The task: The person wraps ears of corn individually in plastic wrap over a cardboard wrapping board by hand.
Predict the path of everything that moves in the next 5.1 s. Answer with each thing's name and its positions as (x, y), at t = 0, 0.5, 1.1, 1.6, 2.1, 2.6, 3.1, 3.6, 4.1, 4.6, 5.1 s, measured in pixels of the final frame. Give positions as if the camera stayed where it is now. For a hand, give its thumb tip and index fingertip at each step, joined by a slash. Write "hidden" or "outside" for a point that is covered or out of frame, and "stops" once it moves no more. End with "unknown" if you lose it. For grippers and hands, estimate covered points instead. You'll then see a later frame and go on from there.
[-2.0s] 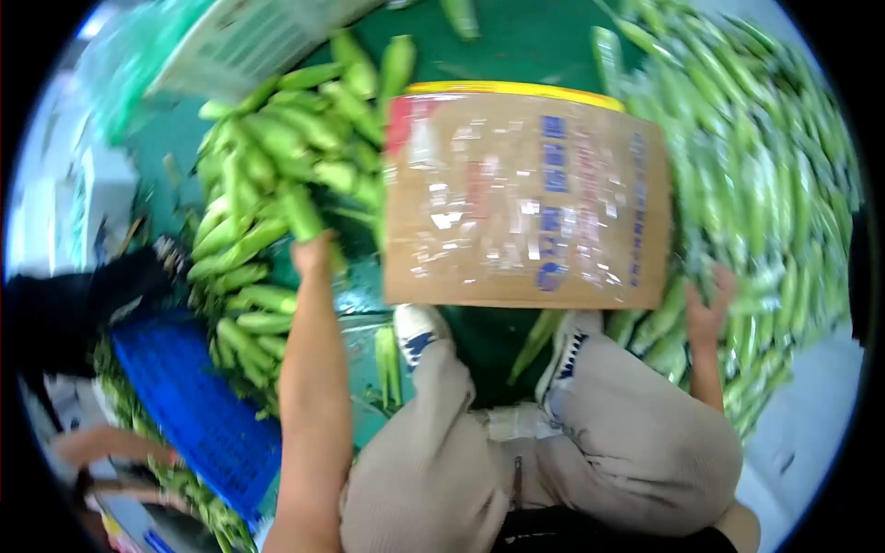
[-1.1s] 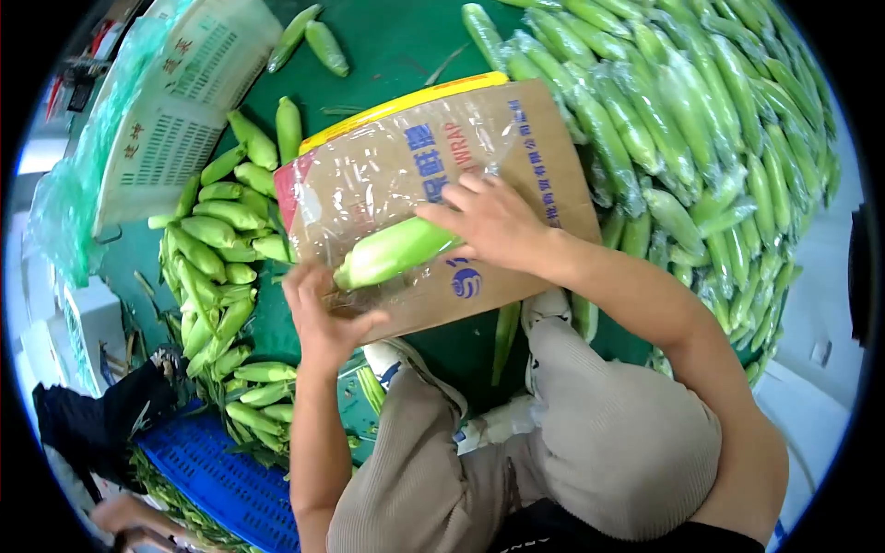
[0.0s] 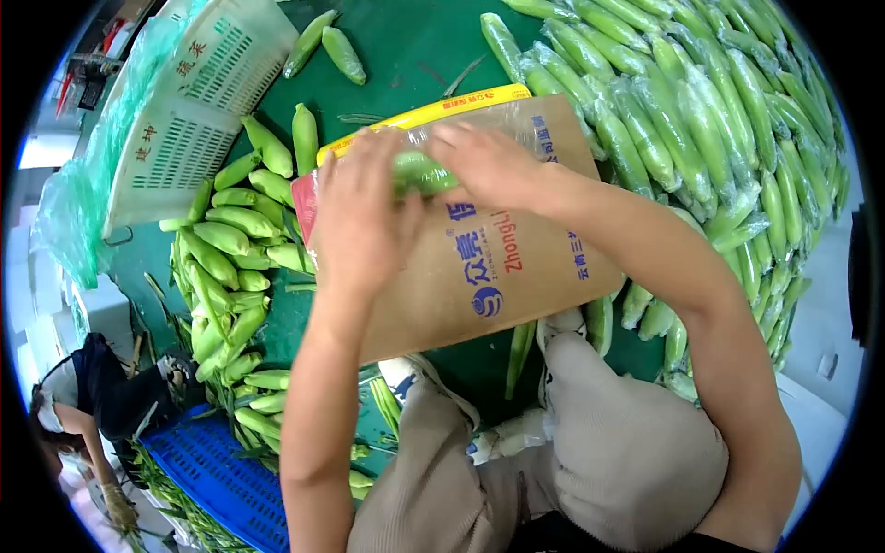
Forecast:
green ear of corn: (415, 173) (501, 304) (479, 374) (675, 220) hidden hidden hidden hidden hidden hidden hidden
green ear of corn: (270, 379) (270, 379) (270, 379) (270, 379) (282, 374) (466, 213) (455, 204) (449, 212) (427, 193) (463, 263) (511, 428)
clear plastic wrap sheet: (422, 142) (421, 219) (428, 204) (428, 204) (428, 204) (435, 186) (432, 177) (419, 175) (421, 145) (423, 192) (423, 199)
left hand: (407, 190)/(397, 138) (471, 349)/(468, 300) (424, 402)/(424, 342) (266, 340)/(251, 349) (279, 373)/(289, 364) (419, 247)/(416, 204) (416, 232)/(419, 182) (335, 278)/(333, 271) (406, 180)/(377, 143) (425, 270)/(430, 227) (477, 453)/(489, 422)
right hand: (448, 209)/(431, 152) (441, 264)/(401, 228) (517, 406)/(487, 362) (677, 261)/(699, 232) (651, 259)/(664, 214) (564, 244)/(552, 232) (481, 236)/(477, 175) (505, 238)/(483, 184) (448, 199)/(443, 145) (455, 258)/(445, 215) (447, 291)/(409, 250)

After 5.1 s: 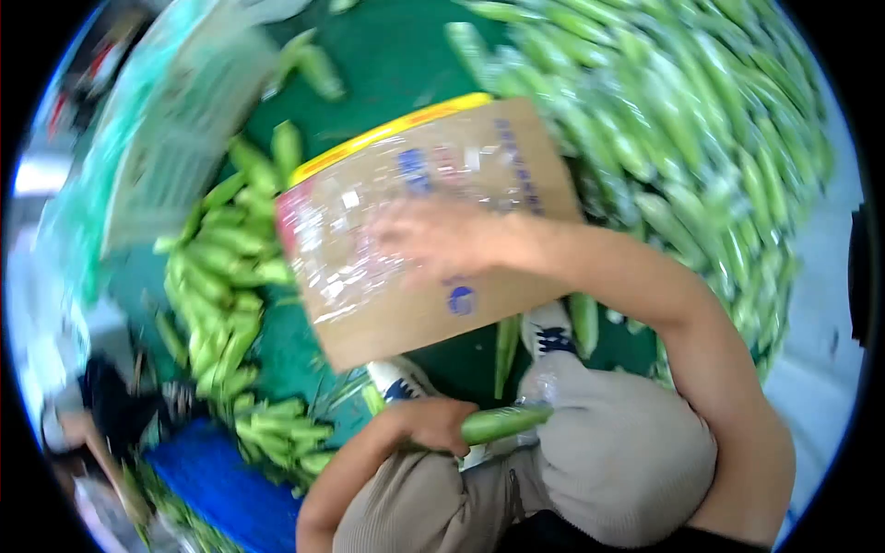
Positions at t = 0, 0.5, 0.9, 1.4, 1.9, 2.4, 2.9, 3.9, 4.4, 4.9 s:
green ear of corn: (495, 424) (480, 315) (677, 196) hidden hidden hidden hidden hidden hidden hidden
green ear of corn: (235, 348) (235, 348) (235, 348) (248, 344) (281, 333) (434, 185) (390, 195) (383, 175) (468, 290) (460, 401)
clear plastic wrap sheet: (401, 207) (407, 202) (407, 202) (407, 202) (407, 202) (411, 176) (387, 181) (396, 145) (405, 207) (416, 208)
left hand: (462, 450)/(474, 420) (397, 384)/(388, 341) (309, 315)/(295, 310) (249, 361)/(234, 341) (293, 353)/(259, 329) (416, 214)/(409, 168) (386, 264)/(334, 211) (366, 184)/(353, 141) (455, 334)/(444, 296) (424, 436)/(439, 369)
right hand: (419, 291)/(380, 255) (525, 245)/(492, 257) (699, 191)/(669, 168) (615, 182)/(593, 172) (546, 253)/(516, 207) (534, 200)/(528, 190) (434, 209)/(417, 159) (408, 198)/(387, 143) (402, 250)/(368, 222) (507, 417)/(481, 388)

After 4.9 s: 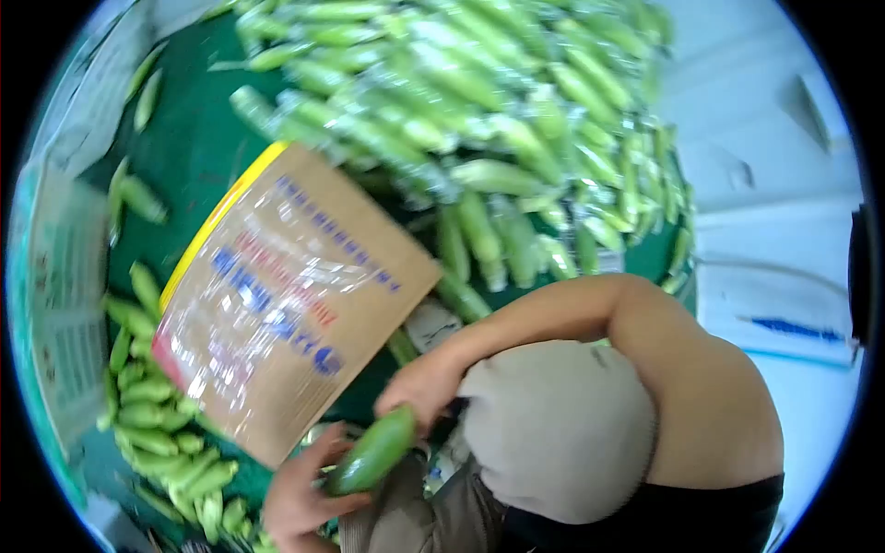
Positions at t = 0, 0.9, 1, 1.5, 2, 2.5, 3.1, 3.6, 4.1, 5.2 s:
green ear of corn: (372, 452) (516, 68) hidden hidden hidden hidden hidden hidden hidden hidden
green ear of corn: (217, 428) (227, 424) (225, 432) (256, 282) (224, 310) (216, 292) (270, 361) (207, 311) (376, 386) (450, 48)
clear plastic wrap sheet: (263, 283) (263, 283) (263, 283) (248, 264) (240, 269) (250, 291) (244, 297) (224, 259) (262, 316) (255, 307)
left hand: (361, 496)/(339, 434) (245, 428)/(234, 441) (242, 434)/(233, 443) (247, 322)/(222, 275) (251, 372)/(190, 357) (222, 381)/(203, 375) (292, 381)/(258, 357) (227, 329)/(192, 286) (368, 440)/(349, 404) (222, 415)/(200, 414)
right hand: (428, 441)/(394, 426) (521, 96)/(539, 69) (485, 133)/(494, 100) (330, 257)/(315, 254) (264, 302)/(223, 266) (267, 294)/(235, 251) (305, 347)/(261, 314) (239, 317)/(216, 278) (270, 342)/(226, 317) (461, 94)/(463, 69)

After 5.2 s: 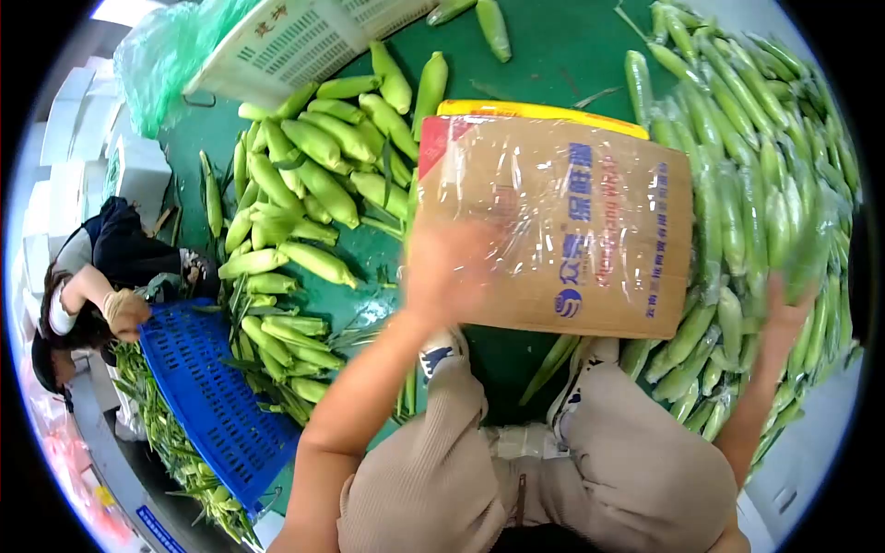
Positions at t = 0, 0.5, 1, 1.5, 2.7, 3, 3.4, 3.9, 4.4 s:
green ear of corn: (810, 249) (827, 271) hidden hidden hidden hidden hidden hidden hidden
green ear of corn: (318, 263) (361, 261) (468, 273) (591, 244) (570, 254) (558, 280) (570, 171) (592, 268) (536, 440)
clear plastic wrap sheet: (546, 200) (546, 200) (546, 200) (557, 175) (541, 191) (551, 188) (558, 139) (551, 191) (536, 221)
left hand: (473, 246)/(462, 224) (368, 250)/(319, 251) (441, 304)/(433, 249) (543, 260)/(580, 214) (442, 268)/(448, 262) (539, 317)/(541, 299) (539, 120)/(510, 86) (560, 273)/(572, 234) (501, 451)/(511, 428)
right hand: (794, 279)/(799, 261) (809, 276)/(828, 278) (652, 300)/(644, 283) (609, 260)/(621, 226) (599, 299)/(607, 238) (578, 306)/(580, 245) (585, 194)/(598, 154) (586, 271)/(584, 226) (539, 293)/(528, 234)

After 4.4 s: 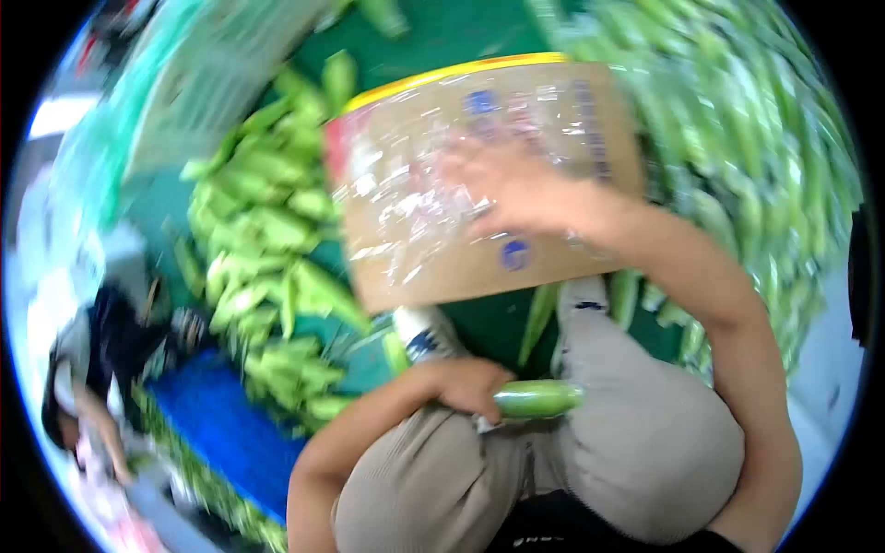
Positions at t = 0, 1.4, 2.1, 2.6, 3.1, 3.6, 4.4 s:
green ear of corn: (328, 296) (331, 294) (504, 190) (504, 194) (488, 189) (481, 179) (454, 111)
clear plastic wrap sheet: (463, 180) (476, 171) (484, 143) (485, 140) (485, 140) (456, 153) (466, 88)
left hand: (493, 419)/(502, 393) (342, 285)/(326, 295) (466, 221)/(475, 161) (485, 217)/(497, 167) (483, 204)/(494, 154) (383, 262)/(388, 241) (419, 111)/(404, 64)
right hand: (477, 250)/(444, 196) (701, 172)/(706, 142) (597, 223)/(583, 203) (616, 194)/(618, 173) (515, 199)/(510, 155) (534, 207)/(511, 159) (491, 152)/(475, 90)

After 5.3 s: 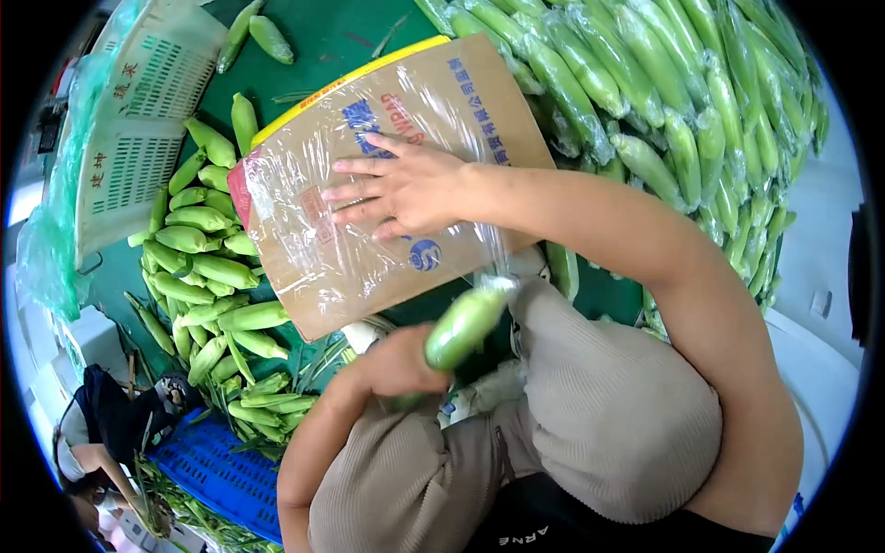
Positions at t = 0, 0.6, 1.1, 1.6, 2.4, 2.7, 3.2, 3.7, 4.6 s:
green ear of corn: (460, 329) (429, 346) (464, 282) hidden hidden hidden hidden hidden hidden
green ear of corn: hidden hidden hidden hidden (321, 462) (321, 462) (316, 457) (322, 463) (319, 490)
clear plastic wrap sheet: (380, 187) (363, 159) stops
left hand: (446, 385)/(449, 351) (405, 376)/(399, 322) (310, 283)/(314, 235) (386, 405)/(402, 380) (364, 384)/(377, 369) (335, 393)/(331, 386) (331, 434)/(321, 444) (348, 431)/(329, 434) (352, 449)/(346, 451)
right hand: (379, 240)/(335, 220) (483, 374)/(422, 321) (534, 324)/(496, 225) (726, 80)/(726, 51) (450, 430)/(399, 404) (447, 434)/(396, 408) (462, 384)/(428, 338) (460, 402)/(426, 357) (492, 399)/(455, 355)

